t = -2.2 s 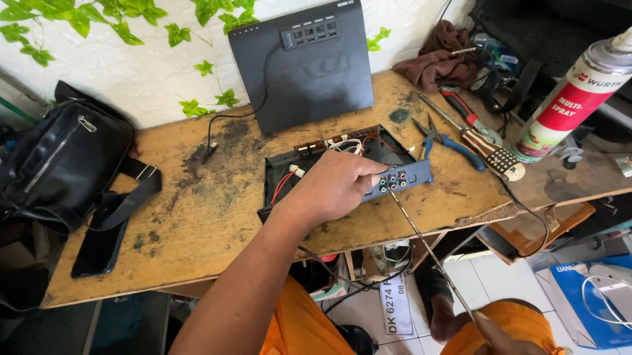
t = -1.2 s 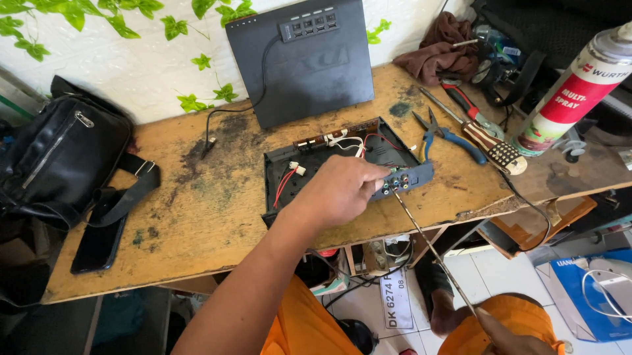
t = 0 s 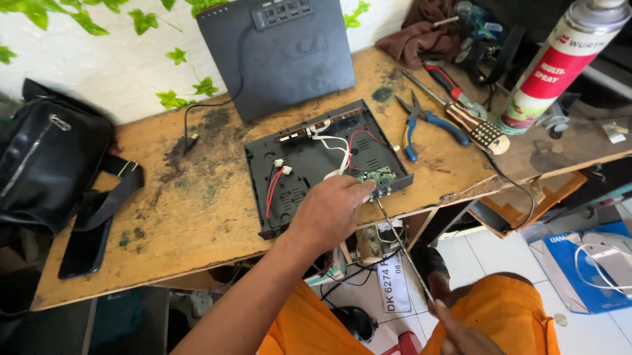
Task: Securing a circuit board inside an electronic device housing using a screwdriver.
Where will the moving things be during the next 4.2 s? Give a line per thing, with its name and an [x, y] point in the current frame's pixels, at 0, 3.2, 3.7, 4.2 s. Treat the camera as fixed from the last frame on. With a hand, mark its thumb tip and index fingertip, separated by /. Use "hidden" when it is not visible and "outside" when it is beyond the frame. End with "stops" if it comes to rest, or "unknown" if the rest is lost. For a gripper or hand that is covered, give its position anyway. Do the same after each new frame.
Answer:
long thin screwdriver with orange handle: [417, 271] [410, 279] [459, 247] [436, 150]
blue-handled pliers: [421, 116] [421, 116] [421, 116] [405, 101]
left hand: [358, 201]/[372, 184] [399, 227]/[396, 248] [376, 222]/[376, 228] [352, 201]/[354, 193]
right hand: [438, 350]/[439, 303] [421, 348]/[418, 313] [448, 264]/[451, 233] [458, 188]/[452, 176]

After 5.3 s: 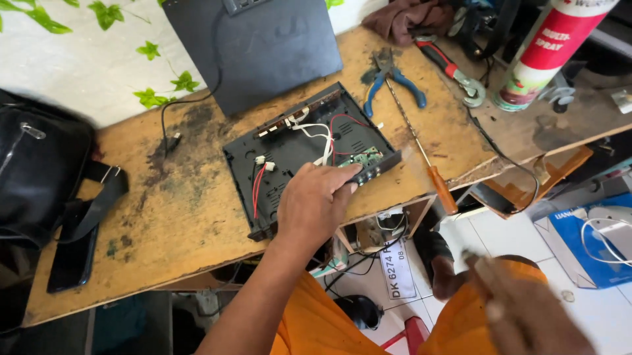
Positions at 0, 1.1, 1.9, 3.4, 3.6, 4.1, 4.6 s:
large screwdriver with brown and cream patterned handle: [476, 264] [428, 275] [432, 272] [437, 267] stops
left hand: [352, 186]/[360, 168] [360, 186]/[359, 167] [359, 187]/[361, 169] [359, 187]/[360, 168] [360, 186]/[360, 170] [360, 186]/[360, 169] [369, 188]/[372, 158]
right hand: [492, 305]/[488, 255] [447, 318]/[446, 275] [468, 308]/[448, 274] [459, 309]/[450, 271] [460, 310]/[450, 270] [458, 312]/[449, 271] [472, 309]/[447, 273]

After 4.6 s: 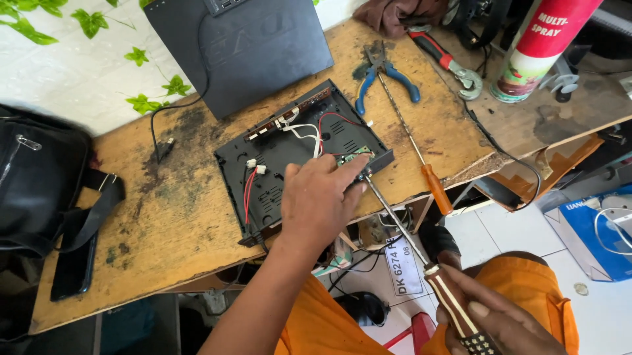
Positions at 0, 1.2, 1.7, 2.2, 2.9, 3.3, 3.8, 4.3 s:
open black DVD player housing with circuit board: [299, 160] [299, 156] [298, 158] [297, 154] [293, 163] [284, 162] [284, 162] [279, 162]
large screwdriver with brown and cream patterned handle: [433, 271] hidden [442, 283] [440, 277] [435, 264] [437, 257] [438, 249] [438, 241]
left hand: [361, 188]/[363, 157] [359, 187]/[367, 163] [359, 185]/[367, 163] [361, 181]/[364, 156] [363, 184]/[365, 156] [366, 201]/[365, 217] [416, 200]/[409, 229] [339, 178]/[343, 159]

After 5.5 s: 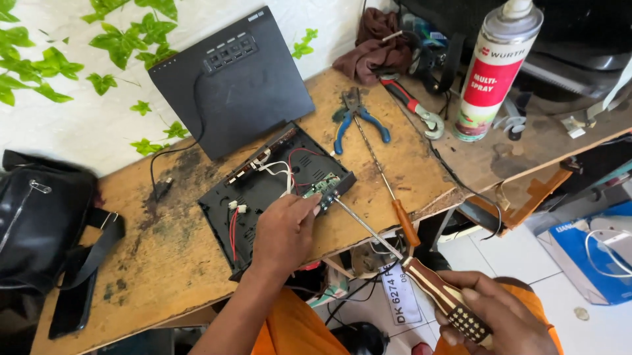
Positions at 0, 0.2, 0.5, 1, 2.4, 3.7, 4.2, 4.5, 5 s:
large screwdriver with brown and cream patterned handle: [409, 263] [410, 265] [405, 260] [408, 257] [412, 250] [411, 245] [411, 244] [412, 247] [413, 255]
left hand: [313, 212]/[318, 198] [315, 211]/[320, 198] [316, 208]/[318, 199] [325, 206]/[327, 181] [326, 205]/[325, 181] [321, 208]/[324, 180] [315, 210]/[325, 183] [321, 213]/[324, 181] [317, 208]/[323, 181]
right hand: [462, 290]/[436, 280] [448, 292]/[433, 277] [448, 297]/[433, 270] [447, 285]/[438, 261] [492, 259]/[459, 257] [458, 281]/[459, 259] [445, 283]/[440, 254] [445, 281]/[437, 256] [437, 293]/[421, 255]

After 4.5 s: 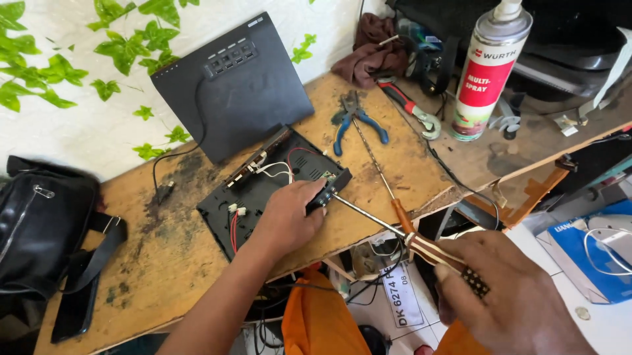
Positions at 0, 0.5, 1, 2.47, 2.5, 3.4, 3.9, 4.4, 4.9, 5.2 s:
large screwdriver with brown and cream patterned handle: [411, 240] [411, 248] [405, 273] [395, 268] [395, 269] [397, 269] [394, 280] [389, 297] stops
left hand: [322, 209]/[324, 179] [317, 205]/[323, 179] [317, 205]/[325, 179] [320, 204]/[323, 180] [321, 204]/[323, 180] [324, 204]/[324, 178] [323, 212]/[330, 186] stops
right hand: [443, 272]/[435, 248] [435, 284]/[419, 248] [428, 313]/[423, 279] [419, 304]/[416, 272] [419, 304]/[416, 271] [424, 301]/[417, 267] [416, 325]/[418, 282] [403, 344]/[411, 301] stops

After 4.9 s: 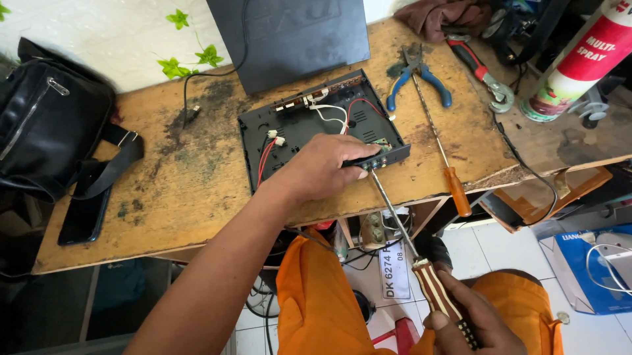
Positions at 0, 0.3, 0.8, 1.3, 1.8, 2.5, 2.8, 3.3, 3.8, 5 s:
large screwdriver with brown and cream patterned handle: [422, 265] [422, 265] [421, 265] [422, 264] [420, 264] [421, 261] [429, 263] [430, 260] stops
right hand: [429, 312]/[442, 274] [431, 310]/[444, 272] [429, 313]/[442, 270] [432, 309]/[443, 269] [432, 311]/[442, 271] [440, 304]/[430, 267] [448, 301]/[445, 266] [478, 295]/[453, 269] [465, 324]/[461, 282] [467, 299]/[461, 270]

